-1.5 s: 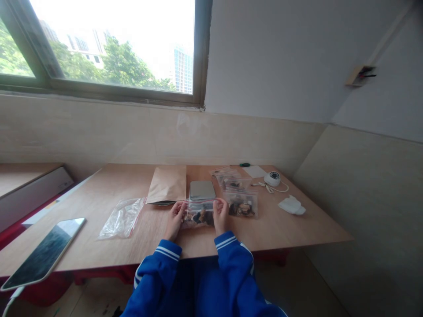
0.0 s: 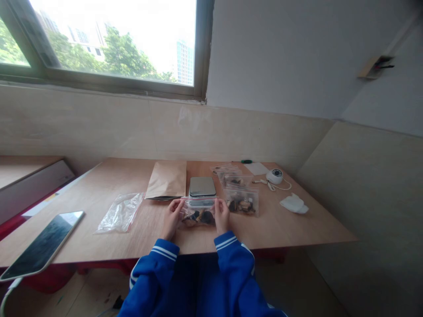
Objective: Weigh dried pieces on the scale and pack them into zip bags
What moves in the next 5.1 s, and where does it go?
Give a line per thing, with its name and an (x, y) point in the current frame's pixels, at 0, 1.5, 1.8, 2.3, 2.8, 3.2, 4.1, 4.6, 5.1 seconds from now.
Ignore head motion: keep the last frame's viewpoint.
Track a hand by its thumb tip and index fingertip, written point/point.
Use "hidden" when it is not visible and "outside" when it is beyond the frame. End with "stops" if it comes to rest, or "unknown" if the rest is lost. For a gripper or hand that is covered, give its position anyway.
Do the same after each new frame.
filled clear zip bag: (199, 213) (197, 219) (197, 219) (197, 218) (196, 218) (192, 218) (196, 219) (238, 200) (239, 202)
left hand: (185, 202)/(186, 202) (191, 206)/(191, 205) (190, 206)/(191, 205) (193, 208)/(193, 208) (193, 207)/(193, 209) (191, 205)/(190, 208) (187, 204)/(192, 206) (183, 201)/(190, 208) (178, 205)/(183, 205)
right hand: (217, 200)/(214, 203) (208, 203)/(207, 206) (208, 203)/(207, 205) (205, 204)/(205, 208) (208, 204)/(210, 196) (194, 205)/(194, 205) (203, 206)/(200, 210) (246, 194)/(242, 186) (231, 204)/(234, 193)

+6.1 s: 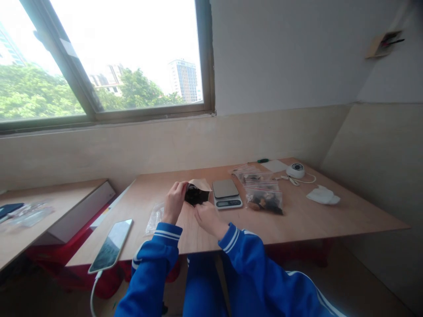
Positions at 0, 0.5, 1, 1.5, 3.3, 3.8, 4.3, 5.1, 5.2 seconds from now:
left hand: (188, 187)/(190, 185) (198, 200)/(201, 195) (196, 195)/(198, 194) (191, 180)/(192, 181) (198, 202)/(198, 198) (196, 200)/(196, 196) (199, 201)/(199, 197) (192, 200)/(193, 196) (191, 202)/(192, 198)

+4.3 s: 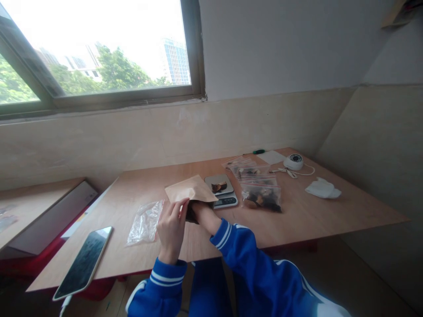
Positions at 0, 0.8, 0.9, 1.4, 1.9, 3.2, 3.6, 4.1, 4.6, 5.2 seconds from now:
brown kraft paper pouch: (190, 193) (185, 186) (184, 186) (184, 185) (184, 186) (184, 189) (184, 188) (186, 189) (183, 186) (183, 186)
left hand: (187, 206)/(187, 200) (179, 203)/(180, 198) (178, 205)/(179, 200) (180, 206)/(181, 201) (181, 206)/(181, 201) (182, 208)/(182, 201) (181, 207)/(181, 201) (178, 206)/(178, 201) stops
right hand: (186, 204)/(179, 205) (219, 173)/(215, 172) (220, 170)/(216, 171) (219, 173)/(218, 170) (212, 194)/(210, 186) unknown

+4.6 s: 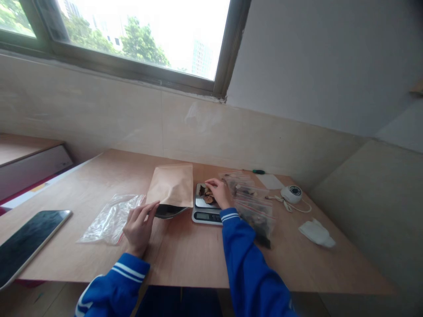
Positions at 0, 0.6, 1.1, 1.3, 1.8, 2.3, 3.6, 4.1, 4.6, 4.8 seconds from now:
right hand: (207, 182)/(206, 183) (200, 200)/(192, 199) (166, 219)/(158, 206) (170, 218)/(164, 203) (168, 220)/(162, 205) (161, 201)/(156, 196) (204, 211)/(198, 207) unknown

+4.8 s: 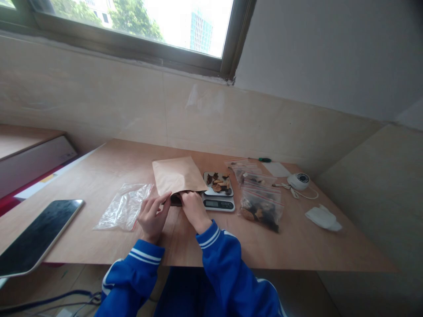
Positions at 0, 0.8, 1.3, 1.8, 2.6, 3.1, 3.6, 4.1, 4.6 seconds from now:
left hand: (167, 199)/(170, 193) (166, 199)/(167, 194) (166, 199)/(168, 193) (166, 199)/(167, 194) (166, 200)/(167, 194) (175, 207)/(180, 202) (164, 202)/(167, 196) (161, 198)/(162, 194) (162, 196)/(166, 192)
right hand: (183, 197)/(177, 195) (220, 191)/(216, 187) (226, 184)/(225, 177) (205, 193)/(195, 193) (184, 200)/(179, 197) unknown

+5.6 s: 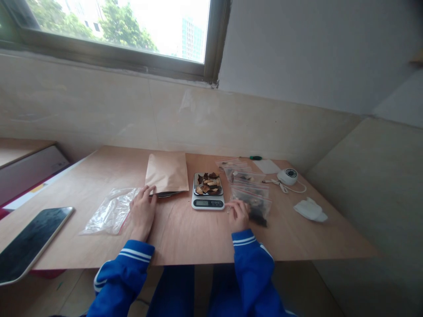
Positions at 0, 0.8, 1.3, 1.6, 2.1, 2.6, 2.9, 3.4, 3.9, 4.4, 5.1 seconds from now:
brown kraft paper pouch: (167, 173) (169, 184) (168, 187) (169, 178) (166, 171) stops
clear zip bag with red seal: (110, 211) (110, 211) (110, 211) (110, 211) (110, 211) (110, 211) (107, 211) (188, 186) (188, 187) (179, 186) (179, 185)
left hand: (155, 194)/(155, 187) (156, 202)/(157, 199) (153, 201)/(155, 198) (151, 187)/(151, 185) (148, 191)/(148, 188) (137, 205)/(130, 204) (127, 203)/(124, 204) (179, 211)/(187, 196) (182, 193)/(183, 193) (171, 194)/(171, 197) (170, 192)/(171, 195)

